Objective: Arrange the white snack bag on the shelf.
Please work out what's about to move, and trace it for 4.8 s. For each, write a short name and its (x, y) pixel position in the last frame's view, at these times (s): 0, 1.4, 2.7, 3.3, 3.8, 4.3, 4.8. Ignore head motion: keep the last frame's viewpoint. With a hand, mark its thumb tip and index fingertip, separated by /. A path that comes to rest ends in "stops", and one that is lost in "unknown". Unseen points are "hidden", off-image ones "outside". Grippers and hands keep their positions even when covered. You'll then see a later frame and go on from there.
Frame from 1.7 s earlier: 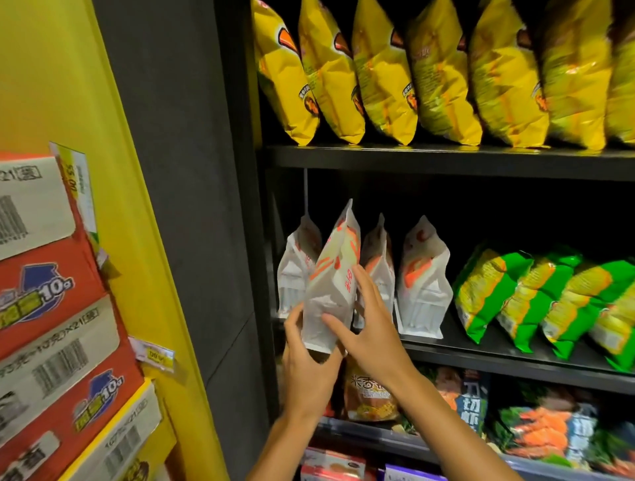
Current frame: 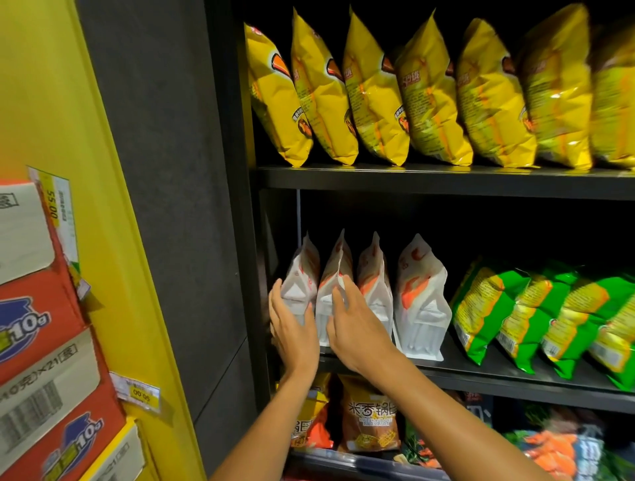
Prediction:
white shrimp snack bag: (335, 280) (339, 312) stops
white shrimp snack bag: (301, 281) (306, 375) (352, 446) (361, 467) (351, 466) (343, 421) (331, 389)
left hand: (314, 301)/(279, 281) (253, 376)/(229, 338) (307, 403)/(302, 366) (306, 434)/(279, 427) (286, 414)/(268, 421) (308, 411)/(299, 386) (346, 434)/(312, 349)
right hand: (334, 312)/(339, 282) (353, 336)/(351, 313) (411, 402)/(398, 394) (415, 411)/(413, 419) (408, 393)/(394, 388) (409, 384)/(398, 371) (393, 389)/(377, 368)

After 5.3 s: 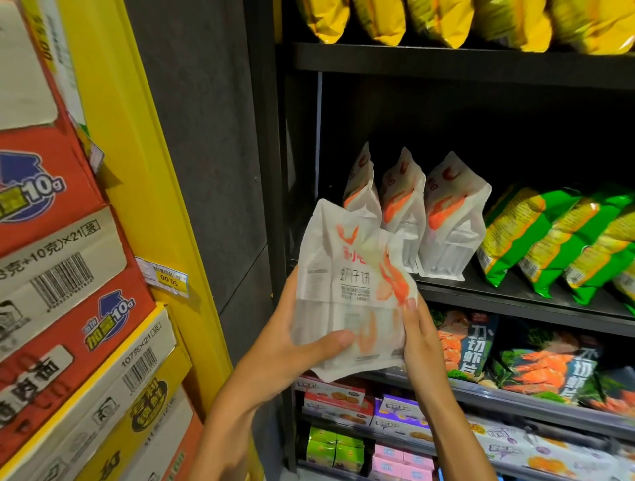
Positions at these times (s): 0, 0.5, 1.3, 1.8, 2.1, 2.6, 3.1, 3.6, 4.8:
white shrimp snack bag: (353, 293) (354, 274) (363, 279) (413, 348) (420, 391) (425, 393) (389, 291) (352, 186) (337, 191)
left hand: (353, 332)/(326, 261) (294, 294)/(302, 282) (292, 293)/(291, 275) (328, 321)/(347, 309) (333, 332)/(350, 332) (331, 344)/(342, 328) (330, 334)/(298, 281) (328, 255)/(277, 217) (344, 226)/(305, 201)
right hand: (410, 299)/(400, 276) (423, 283)/(418, 252) (397, 340)/(406, 272) (457, 331)/(433, 353) (458, 343)/(474, 409) (453, 356)/(421, 361) (419, 289)/(409, 249) (375, 208)/(376, 173) (347, 222)/(360, 181)

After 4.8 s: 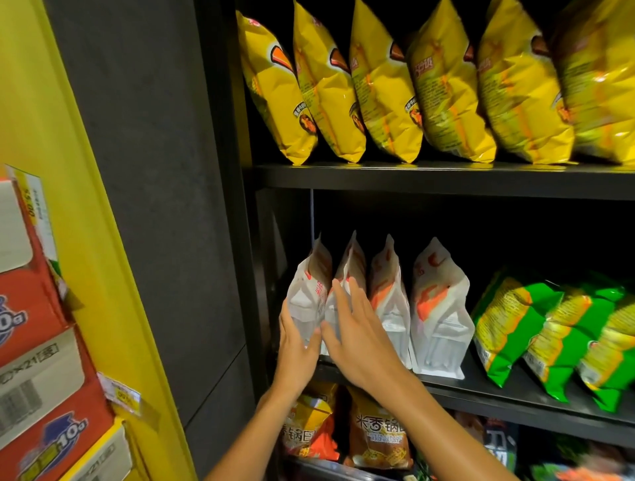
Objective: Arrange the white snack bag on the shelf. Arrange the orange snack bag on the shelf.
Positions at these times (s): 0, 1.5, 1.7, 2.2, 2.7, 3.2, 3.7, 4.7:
white shrimp snack bag: (309, 293) (464, 335) hidden hidden hidden hidden hidden hidden
left hand: (327, 319)/(290, 292) outside outside outside outside outside outside unknown
right hand: (325, 318)/(338, 276) outside outside unknown

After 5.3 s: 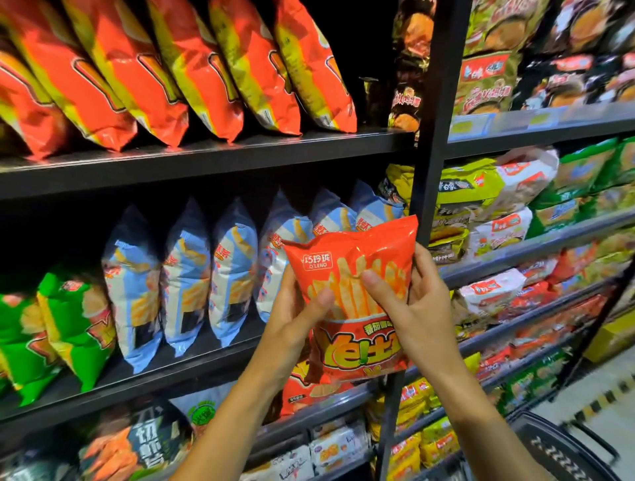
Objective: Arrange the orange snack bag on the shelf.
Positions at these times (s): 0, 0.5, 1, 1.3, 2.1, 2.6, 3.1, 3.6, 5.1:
orange fries snack bag: (352, 300) (354, 336) (346, 349) (337, 347) (328, 345) (350, 318) (337, 322) (326, 296) (388, 317)
left hand: (343, 285)/(326, 261) (345, 324)/(340, 294) (331, 309)/(329, 292) (312, 301)/(318, 293) (270, 268)/(295, 279) (345, 368)/(314, 285) (341, 395)/(303, 286) (291, 286)/(295, 266) (381, 357)/(368, 279)
right hand: (366, 277)/(384, 241) (368, 300)/(375, 288) (360, 316)/(371, 311) (351, 312)/(362, 307) (368, 283)/(342, 268) (382, 280)/(386, 259) (369, 283)/(373, 259) (405, 272)/(362, 250) (420, 355)/(413, 281)

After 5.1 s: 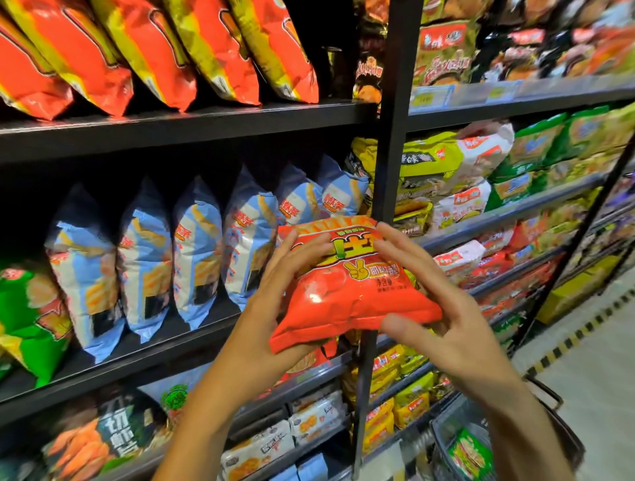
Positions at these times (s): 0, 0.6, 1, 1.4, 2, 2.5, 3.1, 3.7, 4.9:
orange fries snack bag: (349, 283) (374, 301) (382, 286) (398, 271) (422, 106) outside outside (333, 5) (332, 7)
orange fries snack bag: (278, 48) (278, 48) (278, 48) (278, 48) (278, 48) (278, 48) (278, 48) (278, 48) (269, 6)
left hand: (344, 322)/(330, 247) (370, 336)/(351, 260) (338, 273)/(357, 251) (330, 257)/(372, 238) (387, 136)/(374, 58) (343, 44)/outside (315, 78)/outside (268, 127)/(271, 105) (252, 116)/(252, 95)
right hand: (377, 314)/(372, 246) (397, 292)/(395, 270) (428, 275)/(395, 258) (445, 251)/(407, 248) (444, 143)/(434, 97) (396, 58)/outside (336, 11)/outside (321, 49)/(358, 20) (262, 25)/outside

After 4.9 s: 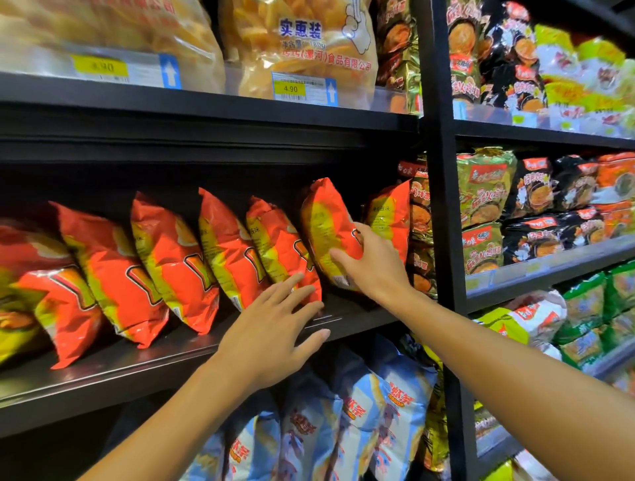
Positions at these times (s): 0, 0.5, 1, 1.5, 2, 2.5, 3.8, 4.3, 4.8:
orange fries snack bag: (332, 233) (447, 256) (477, 423) outside outside outside outside outside outside
left hand: (327, 330)/(320, 301) (411, 338)/(392, 275) (527, 468)/(465, 407) outside outside outside outside outside outside
right hand: (330, 250)/(345, 227) (455, 296)/(472, 253) outside/(528, 466) outside outside outside outside outside outside

